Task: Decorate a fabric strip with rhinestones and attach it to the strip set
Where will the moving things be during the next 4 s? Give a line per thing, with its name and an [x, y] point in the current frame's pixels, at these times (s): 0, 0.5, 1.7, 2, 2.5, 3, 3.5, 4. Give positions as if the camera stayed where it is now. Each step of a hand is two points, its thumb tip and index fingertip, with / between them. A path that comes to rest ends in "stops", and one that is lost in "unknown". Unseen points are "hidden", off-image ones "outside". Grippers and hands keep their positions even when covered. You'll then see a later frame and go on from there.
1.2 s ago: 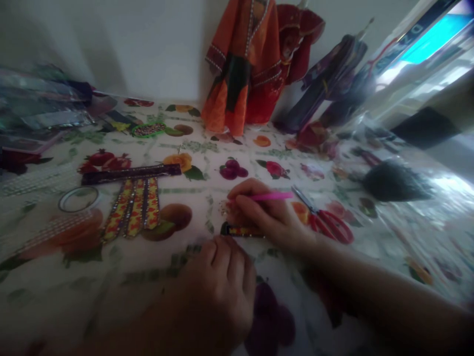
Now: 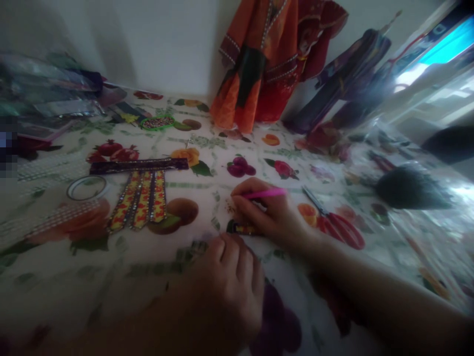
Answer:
pink rhinestone picker pen: [263, 194] [265, 194] [260, 195] [272, 188] [303, 207] [294, 216] [287, 218] [281, 220]
yellow patterned fabric strip with dark border: [245, 229] [245, 229] [245, 229] [245, 229] [245, 229] [258, 231] stops
right hand: [236, 200]/[235, 199] [239, 201]/[239, 204] [235, 201]/[236, 206] [240, 198]/[243, 205] [258, 220]/[258, 223] [258, 222]/[254, 223] [255, 223]/[250, 223] [252, 226]/[247, 225]

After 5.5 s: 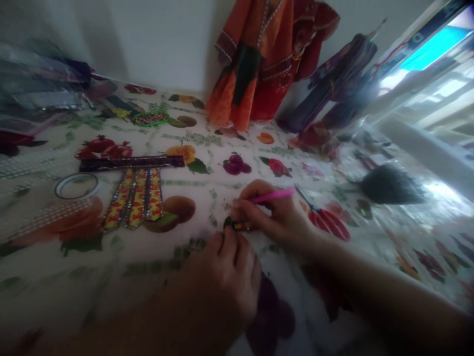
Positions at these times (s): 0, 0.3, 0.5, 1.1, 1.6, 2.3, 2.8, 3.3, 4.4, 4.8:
pink rhinestone picker pen: [268, 197] [268, 199] [267, 199] [271, 196] [279, 208] [278, 210] [272, 214] [287, 211] [284, 230] [285, 220]
yellow patterned fabric strip with dark border: [246, 226] [245, 227] [244, 227] [245, 226] [255, 223] [255, 224] [255, 225] [256, 223] [264, 232] [264, 232]
left hand: [249, 268]/[248, 248] [248, 267]/[248, 248] [249, 267]/[248, 248] [250, 268]/[250, 248] [246, 269]/[250, 246] [247, 267]/[248, 246] [248, 270]/[249, 247] [246, 268]/[248, 248] outside [288, 338]/[282, 334]
right hand: [242, 205]/[241, 208] [241, 207]/[240, 209] [240, 207]/[239, 209] [242, 204]/[244, 207] [247, 220]/[244, 218] [245, 219]/[244, 219] [243, 222]/[241, 221] [251, 219]/[251, 221] [259, 219]/[244, 215] [265, 216]/[255, 215]

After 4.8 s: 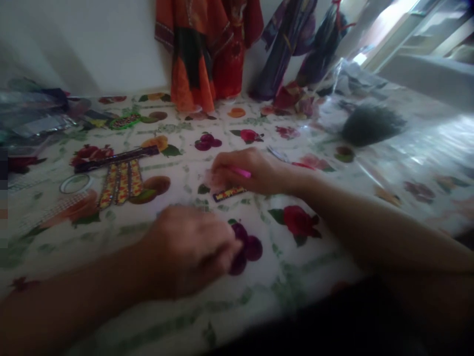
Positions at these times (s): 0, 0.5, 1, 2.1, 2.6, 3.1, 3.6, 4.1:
pink rhinestone picker pen: [240, 172] [248, 151] [242, 165] [256, 187] hidden hidden hidden [261, 142]
left hand: [229, 242]/[231, 245] [179, 145]/[201, 174] [99, 79]/[162, 135] [185, 163]/[184, 177] [201, 189]/[200, 194] [202, 190]/[202, 196] [211, 203]/[222, 195] [220, 210]/[227, 196]
right hand: [221, 171]/[216, 175] [225, 155]/[219, 159] [218, 167]/[215, 168] [250, 177]/[238, 189] [268, 147]/[249, 152] [261, 156]/[243, 161] [262, 157]/[245, 165] [237, 176]/[229, 179]

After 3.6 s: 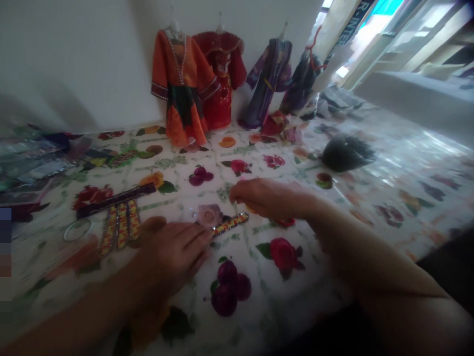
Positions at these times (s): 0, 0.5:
yellow patterned fabric strip with dark border: [230, 224] [221, 230]
left hand: [204, 248]/[213, 238] [211, 256]/[218, 239]
right hand: [248, 199]/[234, 206] [226, 219]/[220, 220]

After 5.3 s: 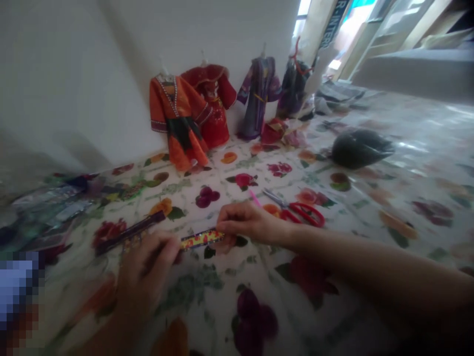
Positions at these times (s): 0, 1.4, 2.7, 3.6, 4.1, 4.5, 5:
yellow patterned fabric strip with dark border: [201, 238] [207, 264] [209, 271] [208, 264] [208, 264] [208, 267] [208, 256]
left hand: [179, 239]/[179, 254] [197, 258]/[199, 273] [205, 264]/[202, 285] [199, 253]/[197, 274] [199, 252]/[198, 273] [197, 252]/[199, 272] [199, 247]/[196, 267]
right hand: [215, 227]/[221, 233] [212, 264]/[216, 276] [208, 274]/[218, 274] [206, 257]/[219, 266] [207, 257]/[216, 262] [202, 262]/[216, 266] [203, 252]/[217, 267]

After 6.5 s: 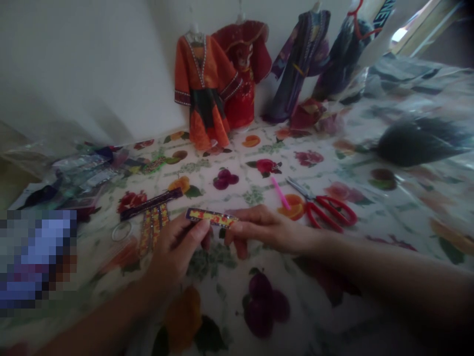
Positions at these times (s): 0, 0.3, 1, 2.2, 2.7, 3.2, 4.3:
yellow patterned fabric strip with dark border: [213, 218] [211, 215] [207, 212] [169, 204] [173, 206] [172, 204] [205, 231]
right hand: [229, 226]/[229, 246] [230, 230]/[229, 242] [232, 226]/[226, 238] [232, 257]/[211, 253] [236, 228]/[219, 228] [228, 226]/[213, 224] [234, 207]/[227, 207]

